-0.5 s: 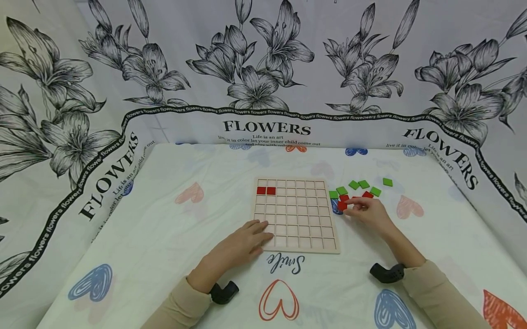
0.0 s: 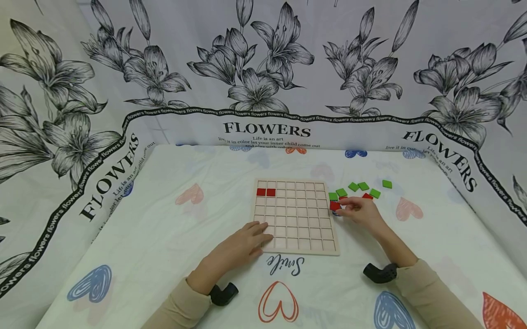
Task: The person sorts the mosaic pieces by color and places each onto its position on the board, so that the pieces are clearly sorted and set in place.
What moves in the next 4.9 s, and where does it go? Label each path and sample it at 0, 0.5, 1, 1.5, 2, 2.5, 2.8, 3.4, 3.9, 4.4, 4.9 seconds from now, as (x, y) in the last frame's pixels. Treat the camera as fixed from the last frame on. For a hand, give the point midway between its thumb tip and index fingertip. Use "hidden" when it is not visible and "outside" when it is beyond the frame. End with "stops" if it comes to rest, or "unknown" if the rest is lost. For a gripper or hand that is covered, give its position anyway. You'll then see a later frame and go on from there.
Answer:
red square mosaic tile: (335, 206) (326, 206) (317, 207) (307, 206) (298, 203) (294, 199) (291, 197) (288, 194) (285, 193) (282, 192) (281, 192)
right hand: (333, 208) (323, 208) (314, 208) (304, 207) (295, 204) (290, 199) (287, 197) (284, 195) (281, 194) stops

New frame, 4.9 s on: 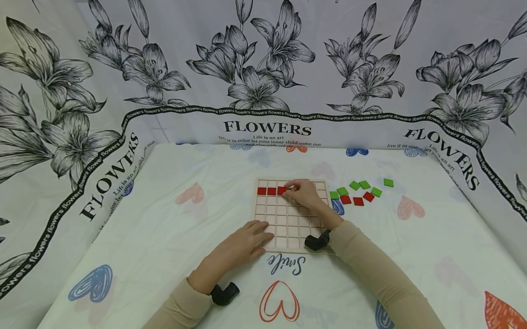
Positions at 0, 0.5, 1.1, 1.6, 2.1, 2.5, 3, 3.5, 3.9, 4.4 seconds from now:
right hand: (278, 191) (278, 191) (278, 192) (278, 192) (281, 191) (284, 195) (286, 199) (291, 201) (298, 203) (308, 204)

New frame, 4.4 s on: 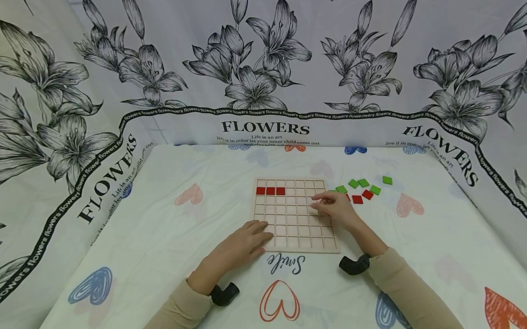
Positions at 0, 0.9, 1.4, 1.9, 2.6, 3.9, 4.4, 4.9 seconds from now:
red square mosaic tile: (348, 196) (345, 197) (344, 197) (344, 196) (343, 198) (342, 199) (336, 198) (328, 197)
right hand: (307, 203) (326, 200) (335, 198) (340, 197) (340, 200) (341, 201) (334, 200) (325, 200)

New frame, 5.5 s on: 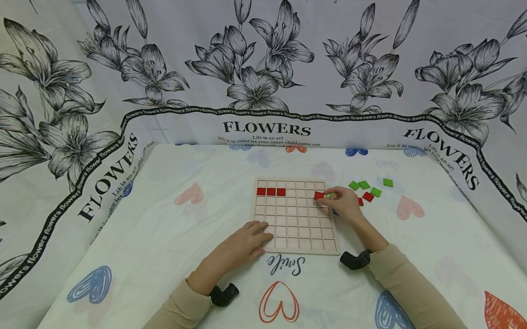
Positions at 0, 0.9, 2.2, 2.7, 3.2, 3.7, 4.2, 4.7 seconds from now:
red square mosaic tile: (319, 196) (305, 191) (294, 189) (292, 189) stops
right hand: (316, 198) (302, 193) (291, 190) stops

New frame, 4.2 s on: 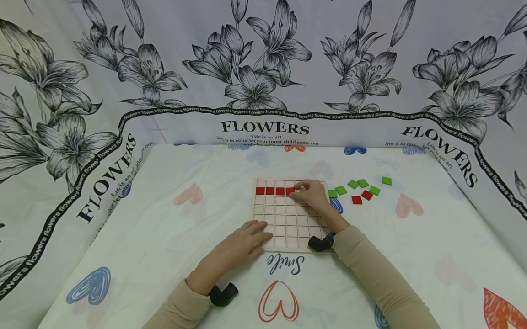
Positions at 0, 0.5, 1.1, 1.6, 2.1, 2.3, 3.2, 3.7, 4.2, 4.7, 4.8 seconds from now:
right hand: (286, 192) (286, 192) (289, 193) (293, 194) (298, 196) (301, 197) (319, 201) (332, 202) (342, 201) (352, 201) (354, 200)

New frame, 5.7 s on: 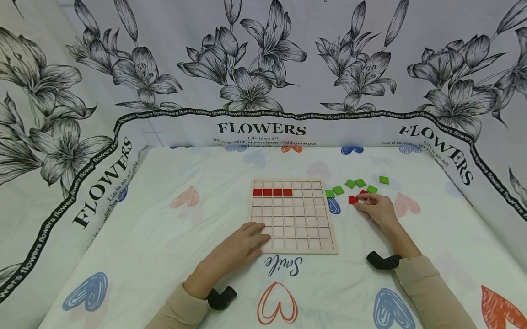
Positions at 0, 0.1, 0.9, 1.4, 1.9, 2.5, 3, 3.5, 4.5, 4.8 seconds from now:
red square mosaic tile: (353, 200) (353, 200) (350, 199) (346, 199) (339, 201) (331, 199) (326, 197) (318, 193) (303, 194) (299, 193)
right hand: (352, 200) (352, 201) (349, 200) (345, 200) (339, 202) (330, 201) (324, 198) (316, 195) (300, 194) (296, 194)

